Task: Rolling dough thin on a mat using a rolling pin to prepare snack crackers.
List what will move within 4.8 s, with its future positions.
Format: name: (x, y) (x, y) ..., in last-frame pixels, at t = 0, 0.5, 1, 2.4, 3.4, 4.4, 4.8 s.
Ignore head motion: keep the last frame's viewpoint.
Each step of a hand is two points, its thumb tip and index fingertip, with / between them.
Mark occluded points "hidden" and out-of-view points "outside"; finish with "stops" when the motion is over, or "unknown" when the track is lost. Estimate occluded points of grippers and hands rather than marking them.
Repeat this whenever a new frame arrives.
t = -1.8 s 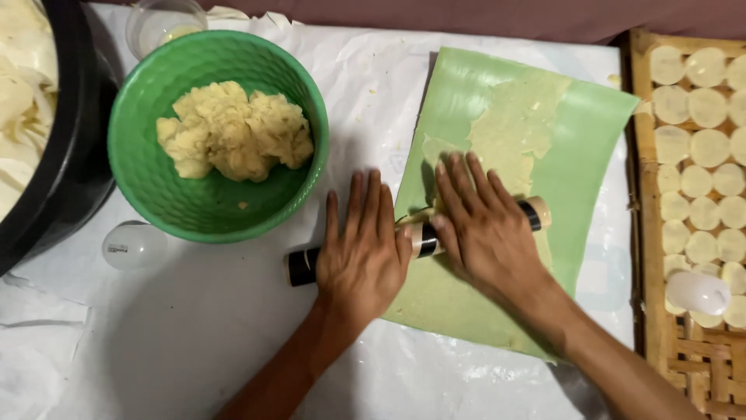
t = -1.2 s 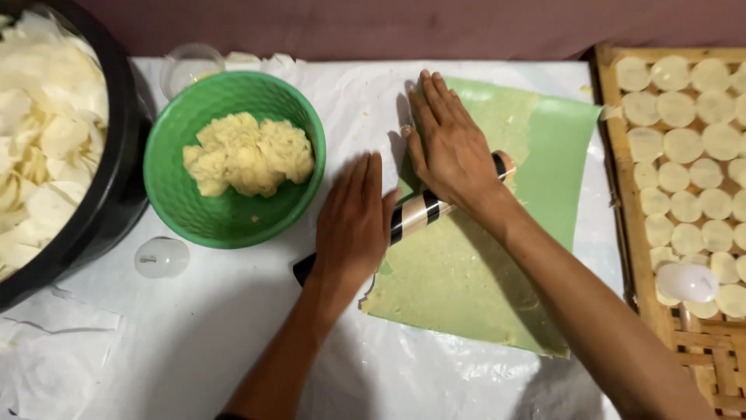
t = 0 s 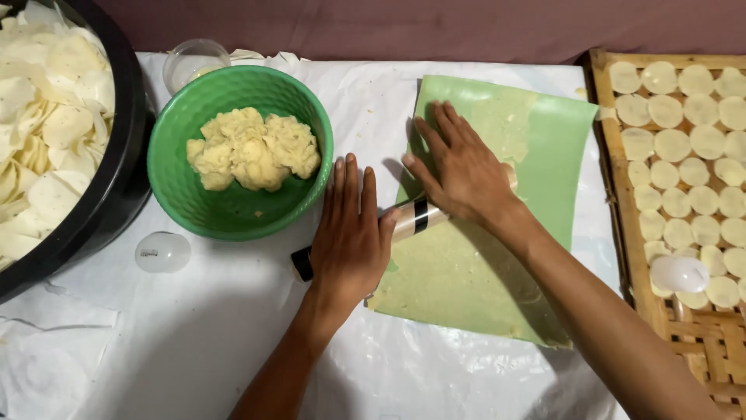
black-striped rolling pin: (404, 220) (408, 246) (421, 293) (447, 273) (459, 284) (469, 229) (457, 281)
green mat with thin dough sheet: (486, 210) (486, 210) (493, 212) (510, 249) (510, 249) (510, 249) (507, 274)
left hand: (398, 209)/(368, 169) (402, 222)/(377, 178) (412, 313)/(406, 276) (440, 290)/(438, 267) (442, 293)/(446, 265) (461, 198)/(438, 151) (454, 260)/(433, 211)
right hand: (402, 161)/(418, 120) (434, 225)/(445, 173) (530, 361)/(537, 337) (580, 397)/(580, 361) (467, 297)/(470, 253) (467, 183)/(479, 134) (473, 165)/(477, 140)

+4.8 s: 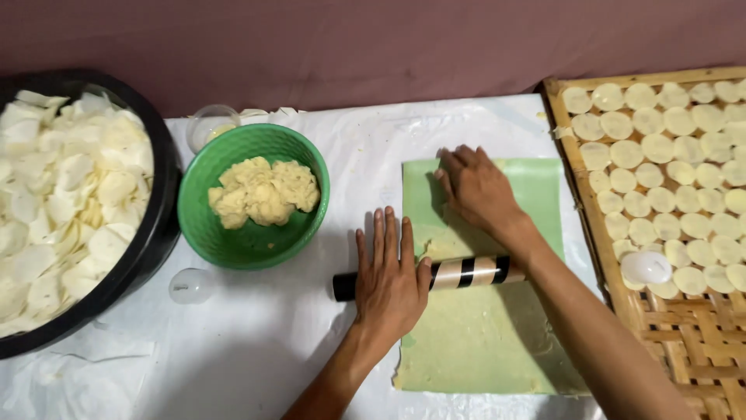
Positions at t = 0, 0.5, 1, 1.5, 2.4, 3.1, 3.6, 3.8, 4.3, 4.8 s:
black-striped rolling pin: (434, 276) (446, 310) (451, 263) (451, 257) (433, 277) (437, 245) (429, 272) (431, 284) (433, 276) (430, 236)
green mat with thin dough sheet: (485, 271) (477, 281) (477, 281) (477, 281) (477, 281) (477, 281) (477, 281) (474, 304) (461, 323) (461, 323)
left hand: (429, 258)/(406, 219) (440, 328)/(419, 301) (438, 244)/(420, 207) (450, 274)/(426, 223) (422, 279)/(395, 246) (412, 212)/(378, 174) (411, 298)/(392, 267) (410, 309)/(395, 280) (419, 284)/(389, 247) (401, 190)/(385, 161)
right hand: (441, 178)/(442, 157) (472, 320)/(479, 287) (446, 242)/(444, 206) (451, 252)/(454, 210) (434, 269)/(433, 228) (418, 193)/(424, 150) (454, 209)/(443, 177) (467, 190)/(464, 173) (434, 275)/(436, 230) (435, 156)/(435, 135)

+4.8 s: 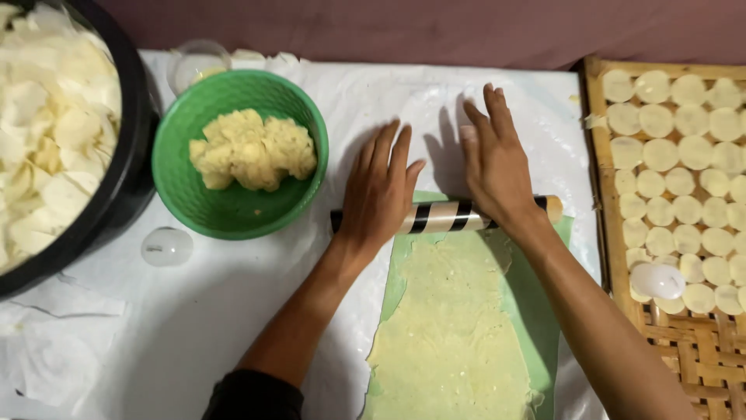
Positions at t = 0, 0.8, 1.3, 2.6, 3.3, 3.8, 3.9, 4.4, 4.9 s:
black-striped rolling pin: (446, 217) (457, 296) (406, 184) (439, 133) (436, 141) (439, 197) (423, 201) (411, 205) (419, 217)
green mat with thin dough sheet: (466, 321) (472, 308) (474, 272) (474, 272) (465, 281) (411, 249) (407, 249) (407, 251) (387, 237)
small piece of dough: hidden hidden hidden hidden (582, 346) (505, 279) (492, 282) (485, 294) (467, 308)
left hand: (421, 162)/(408, 127) (435, 297)/(404, 257) (408, 209)/(394, 181) (451, 134)/(418, 129) (459, 160)/(417, 130) (463, 215)/(418, 202) (445, 218)/(403, 207) (435, 217)/(395, 204) (441, 235)/(399, 220)
right hand: (467, 127)/(468, 103) (568, 192)/(572, 194) (553, 107)/(575, 107) (294, 147)/(302, 148) (593, 358)/(585, 349) (509, 289)/(514, 274) (499, 290)/(504, 283) (506, 325)/(482, 291) (499, 355)/(501, 377)

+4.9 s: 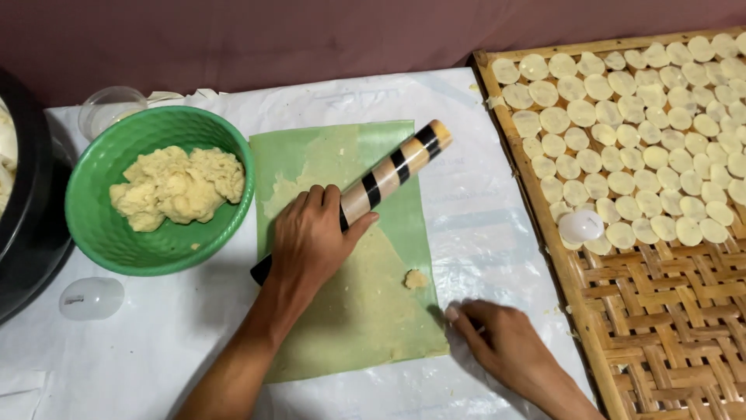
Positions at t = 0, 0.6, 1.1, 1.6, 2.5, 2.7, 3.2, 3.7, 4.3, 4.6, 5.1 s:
black-striped rolling pin: (353, 203) (348, 241) (362, 266) (363, 283) (384, 312) (384, 289) (380, 259) (390, 286) (398, 296) (399, 315) (393, 277)
small piece of dough: (415, 280) (426, 301) (418, 308) (412, 314) hidden hidden hidden hidden hidden hidden hidden
left hand: (376, 215)/(336, 210) (363, 264)/(319, 265) (376, 290)/(334, 288) (379, 303)/(339, 300) (404, 329)/(380, 295) (399, 291)/(374, 247) (400, 284)/(375, 248) (415, 304)/(391, 263) (406, 310)/(397, 267) (380, 351)/(402, 312) (400, 244)/(385, 210)
right hand: (450, 313)/(458, 336) (440, 310)/(429, 294) (425, 315)/(412, 294) (417, 326)/(417, 306) (449, 307)/(445, 274) (445, 281)/(435, 245) (434, 216)/(435, 182) (438, 290)/(437, 247) (443, 295)/(450, 245) (451, 327)/(449, 288) (435, 280)/(430, 238)

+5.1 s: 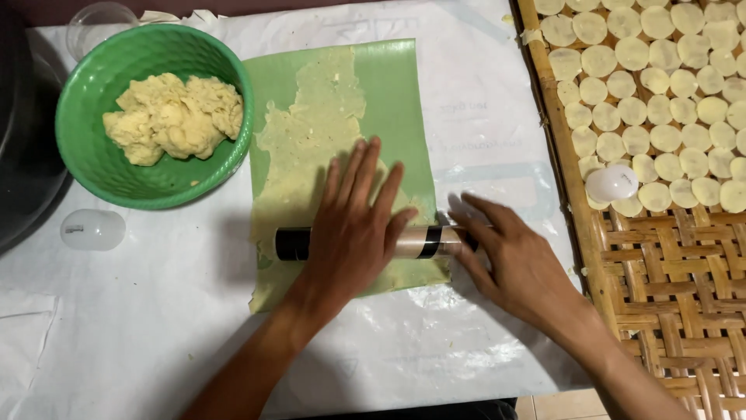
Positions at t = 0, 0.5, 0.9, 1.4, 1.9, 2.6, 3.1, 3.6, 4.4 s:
black-striped rolling pin: (406, 243) (409, 259) (403, 244) (406, 252) (408, 249) (431, 316) (435, 336) (438, 335) (443, 335)
small piece of dough: hidden hidden hidden hidden hidden hidden (474, 320) (457, 326) (422, 209)
left hand: (417, 209)/(401, 165) (415, 280)/(398, 235) (417, 246)/(388, 197) (423, 270)/(394, 218) (384, 231)/(358, 188) (392, 352)/(403, 331) (390, 356)/(398, 347) (397, 344)/(404, 341) (403, 343)/(409, 330)
right hand: (453, 248)/(451, 199) (463, 273)/(473, 221) (455, 239)/(455, 188) (464, 250)/(467, 201) (447, 221)/(453, 171) (495, 332)/(492, 306) (480, 318)/(456, 303) (460, 321)/(441, 322) (432, 207)/(430, 198)

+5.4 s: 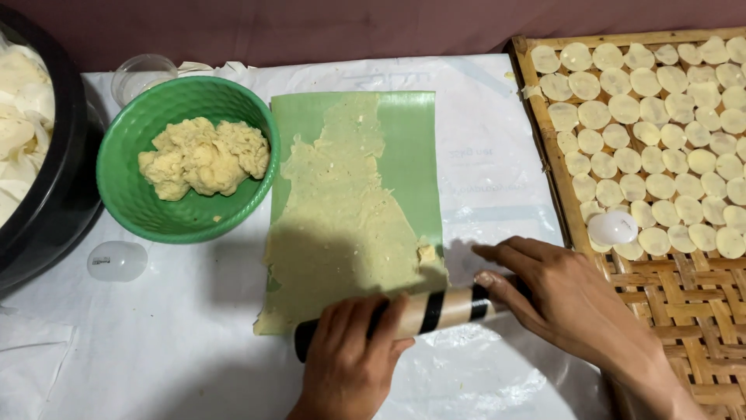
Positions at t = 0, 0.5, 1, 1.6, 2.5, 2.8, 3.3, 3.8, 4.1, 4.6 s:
black-striped rolling pin: (429, 312) (411, 257) (410, 218) (409, 215) (414, 249) (408, 218) (405, 180) (402, 179) (411, 171) (418, 177)
left hand: (414, 334)/(402, 298) (385, 270)/(391, 241) (397, 193)/(379, 148) (392, 156)/(363, 118) (392, 258)/(396, 234) (396, 210)/(377, 170) (391, 114)/(369, 94) (383, 160)/(365, 129) (384, 144)/(367, 121) (389, 150)/(373, 125)
right hand: (481, 280)/(472, 247) (453, 257)/(450, 220) (452, 175)/(454, 136) (449, 149)/(464, 121) (437, 268)/(446, 234) (434, 205)/(435, 168) (436, 102)/(446, 88) (283, 147)/(288, 124) (247, 153)/(252, 165) (250, 149)/(265, 144)

